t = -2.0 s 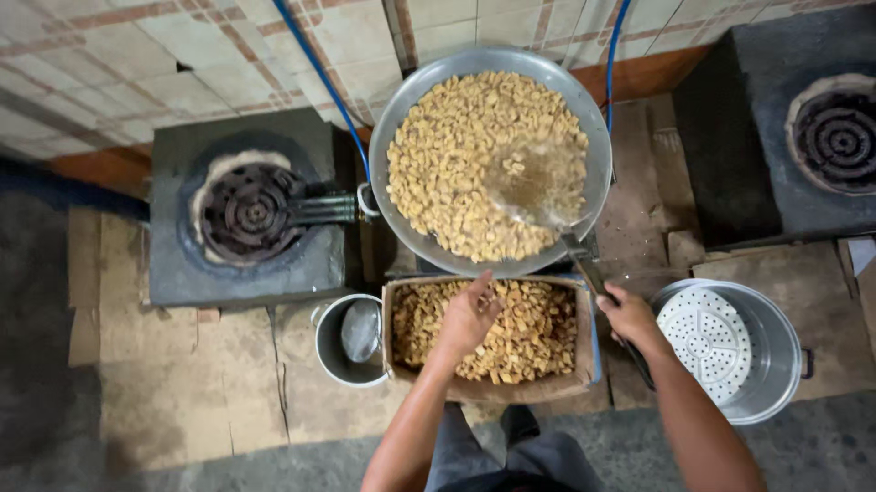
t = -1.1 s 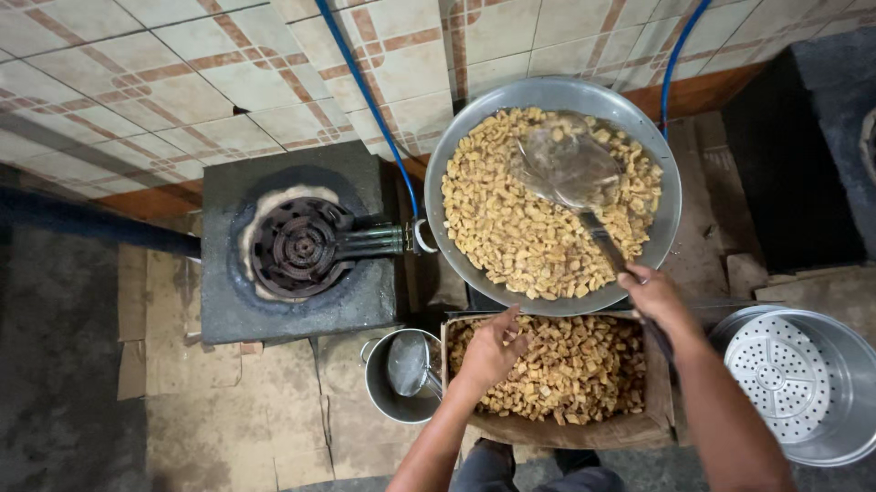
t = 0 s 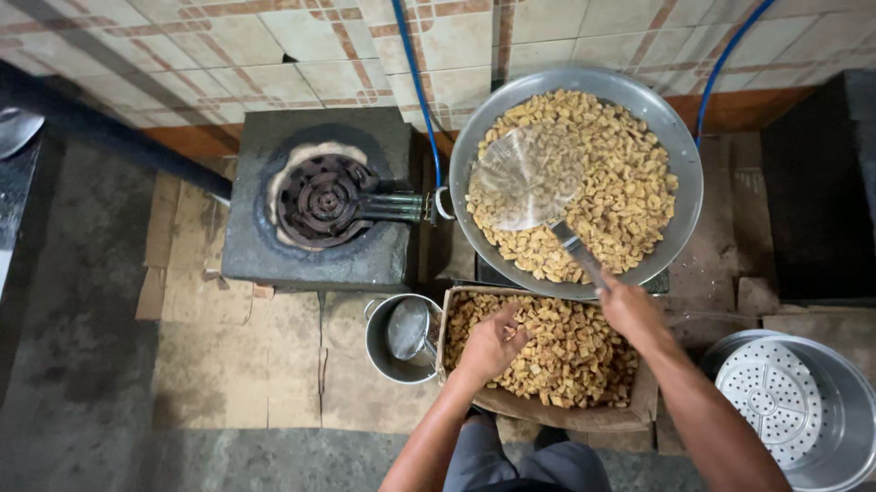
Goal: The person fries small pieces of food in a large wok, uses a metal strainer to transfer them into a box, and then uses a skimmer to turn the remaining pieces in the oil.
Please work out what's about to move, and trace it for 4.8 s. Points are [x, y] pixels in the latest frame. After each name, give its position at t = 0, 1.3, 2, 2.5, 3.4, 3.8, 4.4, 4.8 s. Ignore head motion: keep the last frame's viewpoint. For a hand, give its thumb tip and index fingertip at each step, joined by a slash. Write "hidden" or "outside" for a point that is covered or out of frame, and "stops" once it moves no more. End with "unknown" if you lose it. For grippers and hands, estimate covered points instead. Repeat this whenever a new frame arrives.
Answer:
long-handled wire mesh skimmer: [561, 231] [634, 276] [669, 272] [637, 239] [593, 225] [605, 262] [623, 269] [677, 299]
left hand: [529, 330]/[516, 302] [579, 379]/[557, 346] [564, 357]/[551, 324] [538, 343]/[528, 314] [528, 327]/[518, 290] [555, 352]/[542, 317] [585, 375]/[566, 339] [605, 357]/[586, 321]
right hand: [601, 291]/[607, 270] [698, 331]/[695, 305] [696, 342]/[709, 329] [649, 298]/[657, 287] [635, 293]/[640, 284] [653, 323]/[656, 301] [690, 321]/[686, 295] [736, 356]/[739, 329]

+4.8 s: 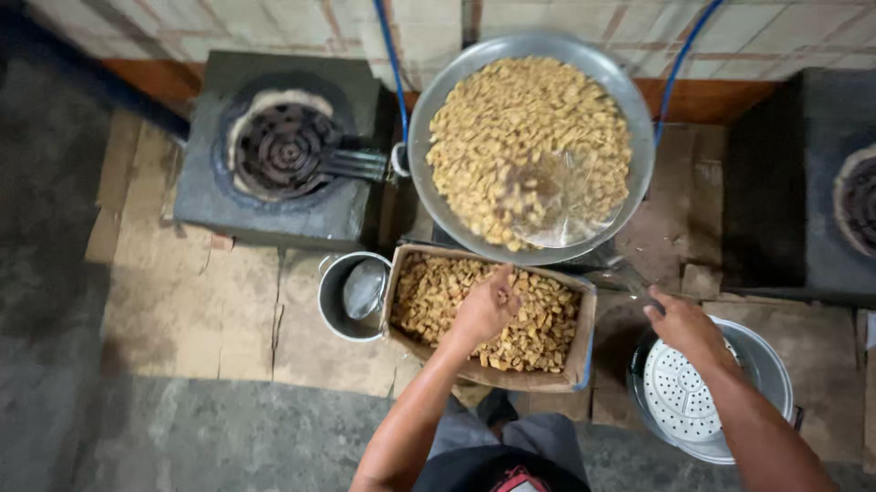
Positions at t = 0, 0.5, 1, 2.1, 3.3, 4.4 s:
long-handled wire mesh skimmer: [602, 254] [592, 221] [558, 162] [545, 223] [600, 226] [521, 172]
left hand: [519, 295]/[508, 262] [501, 286]/[495, 254] [457, 266]/[453, 236] [487, 296]/[474, 258] [511, 298]/[501, 264] [436, 255]/[431, 218]
right hand: [647, 307]/[653, 283] [619, 282]/[628, 272] [569, 218]/[579, 210] [594, 286]/[598, 261] [626, 295]/[638, 282] [541, 230]/[550, 217]

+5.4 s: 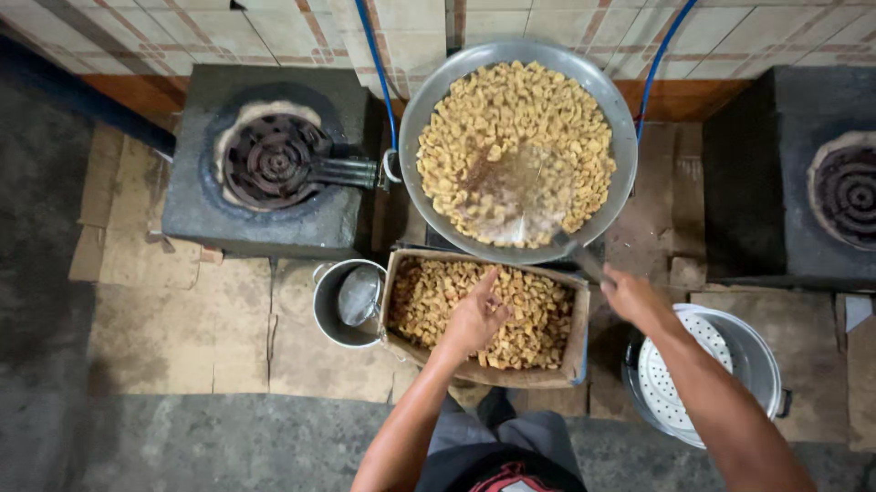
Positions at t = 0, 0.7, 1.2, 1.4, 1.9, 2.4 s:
long-handled wire mesh skimmer: [564, 242] [590, 240] [562, 257] [576, 247] [592, 228] [544, 214]
left hand: [507, 307]/[493, 268] [473, 310]/[462, 274] [444, 305]/[435, 270] [438, 315]/[428, 277] [414, 359]/[404, 320] [406, 341]/[393, 308]
right hand: [605, 288]/[607, 267] [615, 299]/[628, 280] [548, 331]/[551, 325] [570, 330]/[580, 321] [568, 285]/[586, 275] [541, 300]/[545, 293]

